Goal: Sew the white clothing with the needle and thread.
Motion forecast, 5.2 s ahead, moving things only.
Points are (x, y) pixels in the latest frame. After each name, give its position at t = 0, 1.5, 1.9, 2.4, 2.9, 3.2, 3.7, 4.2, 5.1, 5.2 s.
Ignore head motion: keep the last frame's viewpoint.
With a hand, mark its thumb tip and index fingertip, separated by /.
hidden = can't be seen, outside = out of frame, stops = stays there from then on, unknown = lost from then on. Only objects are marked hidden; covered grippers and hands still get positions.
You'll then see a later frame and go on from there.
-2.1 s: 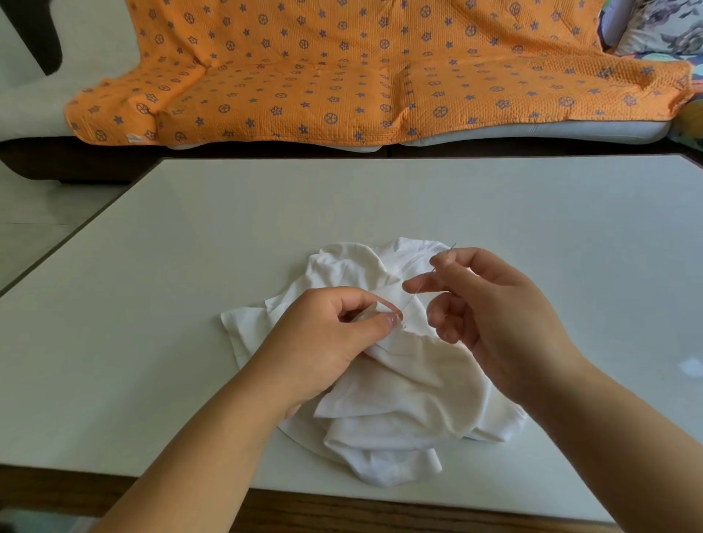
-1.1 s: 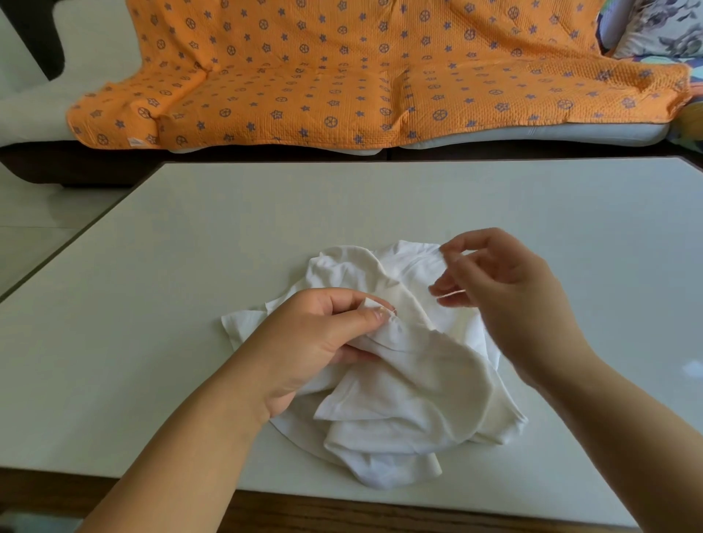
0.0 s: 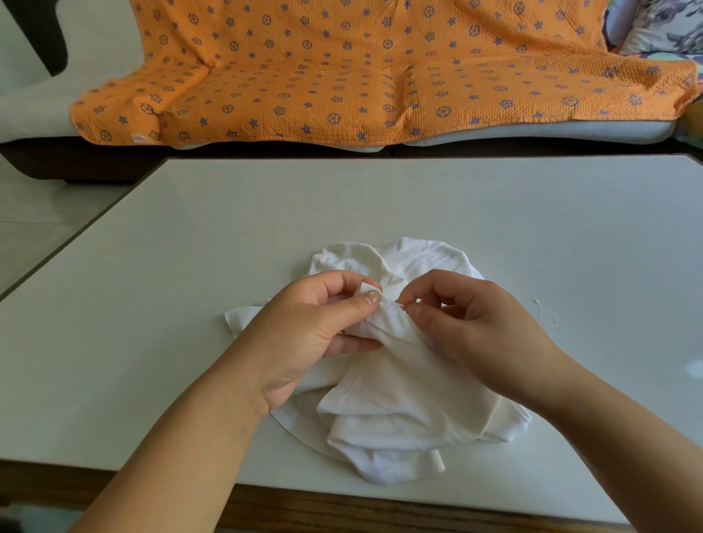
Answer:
needle with white thread: (399, 304) (451, 246) (490, 237) (532, 241) (411, 286) (432, 275) (414, 290) (417, 289) (445, 246) (444, 250)
left hand: (375, 298)/(387, 299) (379, 304)/(377, 308) (370, 298)/(367, 300) (368, 297)/(363, 303) (372, 295)/(368, 301) (353, 292)/(350, 305) (378, 307)/(374, 293) (382, 295)/(383, 322) (366, 243)/(368, 252) (367, 242)/(370, 258)
right hand: (409, 305)/(398, 313) (456, 245)/(450, 252) (490, 234)/(493, 233) (532, 239)/(531, 236) (416, 289)/(419, 292) (439, 287)/(442, 295) (420, 289)/(422, 295) (424, 292)/(428, 300) (448, 258)/(456, 252) (449, 260)/(458, 253)

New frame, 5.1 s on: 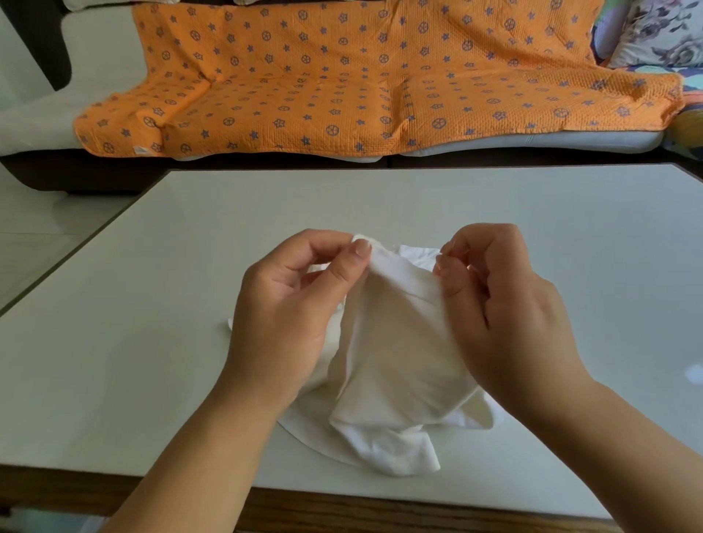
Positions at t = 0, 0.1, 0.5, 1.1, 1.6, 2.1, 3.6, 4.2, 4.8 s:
white clothing: (389, 354) (388, 358) (393, 361) (394, 360) (406, 373) (373, 371) stops
needle with white thread: (439, 253) (439, 257) (443, 267) (433, 282) (426, 292) (458, 280) (406, 321) (362, 331) (366, 316)
left hand: (366, 251)/(368, 259) (367, 250)/(370, 265) (361, 266)/(363, 262) (384, 342)/(391, 321) (406, 335)/(399, 301) (400, 338)/(397, 307) (362, 342)/(346, 324) (341, 314)/(332, 306) (355, 321)/(343, 307)
right hand: (443, 264)/(450, 259) (444, 266)/(452, 260) (450, 275)/(456, 270) (425, 319)/(426, 324) (429, 309)/(426, 315) (447, 298)/(447, 301) (381, 319)/(376, 323) (378, 329)/(364, 331) (376, 324)/(359, 311)

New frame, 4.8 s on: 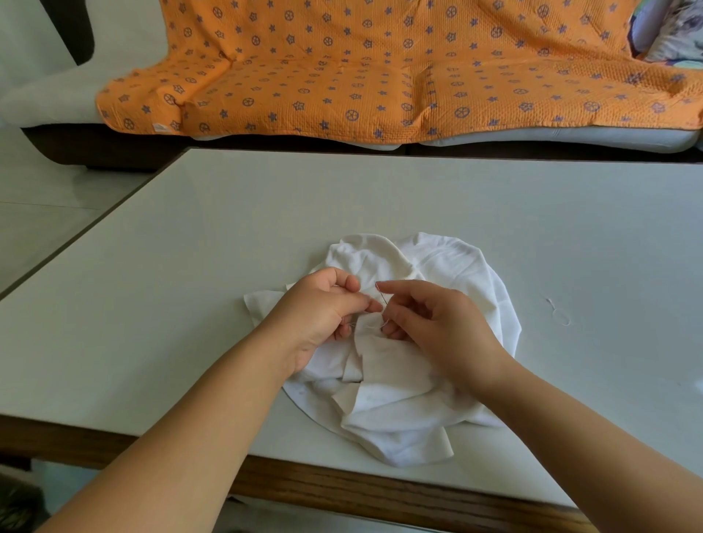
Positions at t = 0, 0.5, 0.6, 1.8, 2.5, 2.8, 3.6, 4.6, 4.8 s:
white clothing: (386, 354) (386, 354) (386, 354) (392, 351) (400, 352) (400, 352) (391, 351) (382, 357) (385, 357)
needle with white thread: (383, 299) (408, 290) (411, 290) (424, 289) (516, 252) (506, 255) (410, 285) (376, 294) (381, 296)
left hand: (371, 304)/(360, 289) (350, 303)/(357, 293) (353, 302)/(358, 293) (386, 313)/(384, 313) (376, 324)/(378, 322) (370, 289)/(358, 286) (369, 294)/(378, 302) (372, 309)/(371, 310) (370, 311)/(376, 318)
right hand: (393, 307)/(376, 293) (412, 285)/(410, 285) (415, 286)/(414, 286) (424, 283)/(426, 282) (512, 257)/(519, 250) (504, 253)/(507, 247) (415, 286)/(410, 290) (388, 306)/(380, 304) (388, 305)/(375, 292)

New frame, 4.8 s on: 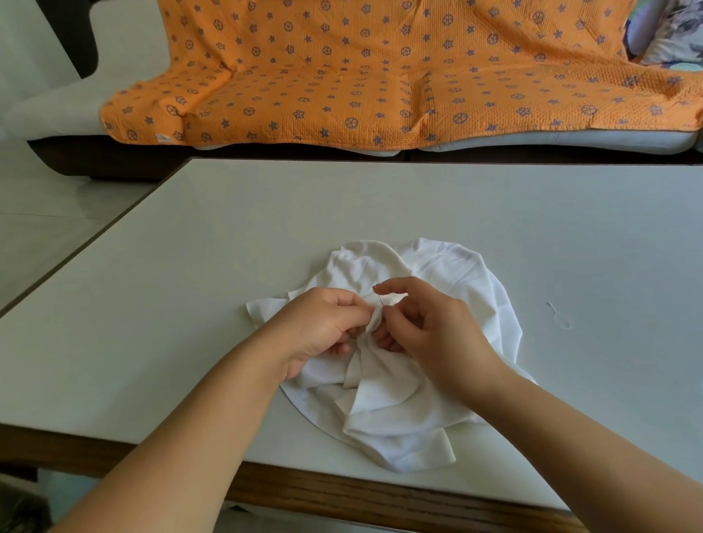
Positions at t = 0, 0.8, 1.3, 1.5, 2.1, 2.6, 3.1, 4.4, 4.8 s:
white clothing: (387, 363) (390, 356) (390, 356) (390, 356) (392, 354) (392, 356) (399, 355) (389, 359) (389, 359)
needle with white thread: (382, 302) (422, 277) (428, 288) (428, 290) (436, 283) (449, 278) (506, 259) (372, 295) (369, 308)
left hand: (371, 317)/(377, 324) (361, 294)/(352, 297) (367, 301)/(353, 301) (373, 309)/(351, 306) (377, 320)/(376, 314) (378, 316)/(375, 314) (372, 322)/(373, 323) (365, 298)/(376, 310) (364, 297)/(367, 307)
right hand: (389, 311)/(376, 299) (420, 278)/(427, 276) (425, 286)/(430, 284) (424, 288)/(429, 286) (435, 281)/(441, 279) (449, 272)/(453, 270) (505, 258)/(510, 255) (386, 302)/(371, 303) (384, 311)/(373, 313)

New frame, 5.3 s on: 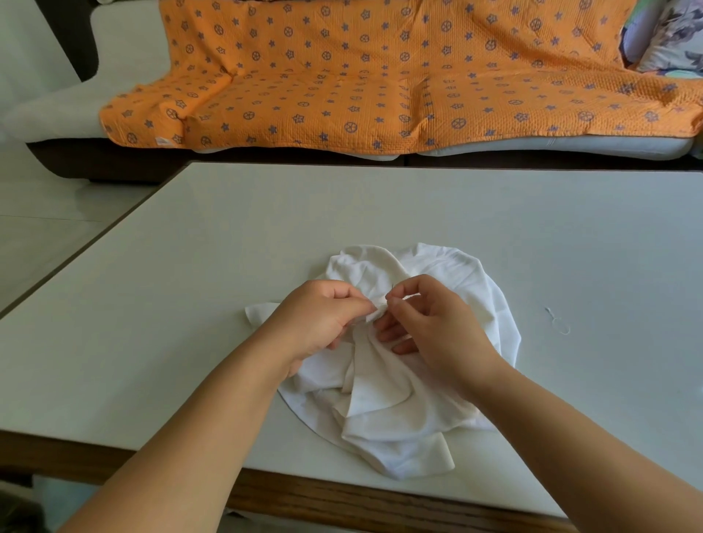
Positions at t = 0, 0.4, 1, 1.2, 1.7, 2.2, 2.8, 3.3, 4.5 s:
white clothing: (386, 364) (387, 362) (389, 361) (390, 361) (393, 360) (398, 360) (405, 361) (398, 359) (395, 347)
needle with white thread: (384, 301) (424, 287) (431, 286) (433, 286) (465, 275) (499, 265) (469, 268) (479, 260) (440, 326)
left hand: (372, 305)/(373, 316) (361, 309)/(359, 312) (373, 319)/(373, 319) (374, 313)/(371, 313) (370, 312)/(372, 314) (368, 317)/(369, 325) (408, 307)/(401, 271) (367, 335)/(377, 337) (362, 326)/(369, 327)
right hand: (391, 297)/(387, 301) (423, 287)/(428, 286) (427, 288)/(432, 285) (428, 285)/(433, 283) (467, 269)/(468, 267) (495, 266)/(502, 258) (470, 267)/(466, 271) (473, 259)/(469, 256) outside

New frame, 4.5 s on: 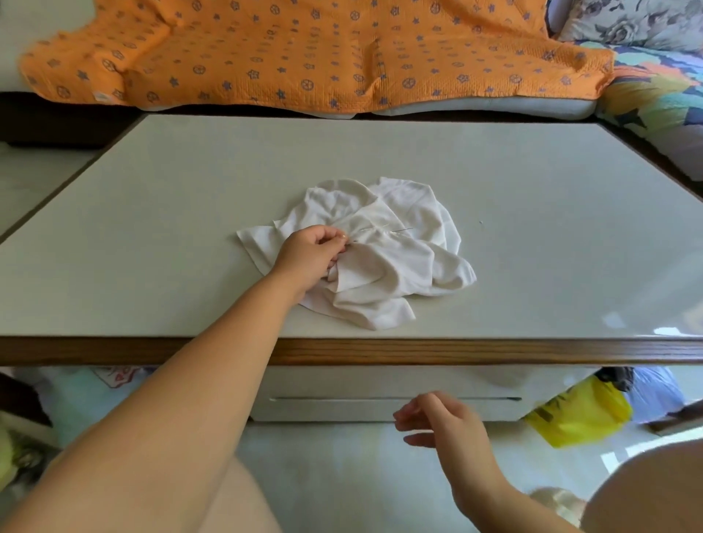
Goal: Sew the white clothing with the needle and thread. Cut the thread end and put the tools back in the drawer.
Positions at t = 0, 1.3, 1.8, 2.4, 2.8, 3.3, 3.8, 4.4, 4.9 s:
white table drawer: (390, 390) (413, 438) (403, 450) stops
black-handled scissors: hidden hidden hidden (382, 415) (408, 263) (387, 238) (390, 228) stops
left hand: (341, 236)/(347, 236) (341, 245)/(347, 244) (341, 246)/(346, 245) (337, 246)/(340, 246) (330, 220)/(332, 220) (333, 205)/(337, 205) (338, 204)/(338, 203) (338, 205)/(338, 202) (341, 208)/(342, 207)
right hand: (418, 406)/(403, 412) (406, 401)/(390, 412) (389, 424)/(381, 410) (410, 425)/(396, 407) (417, 285)/(427, 272) (389, 258)/(407, 235) (394, 247)/(411, 227) (391, 242)/(409, 225) (389, 240)/(404, 225)

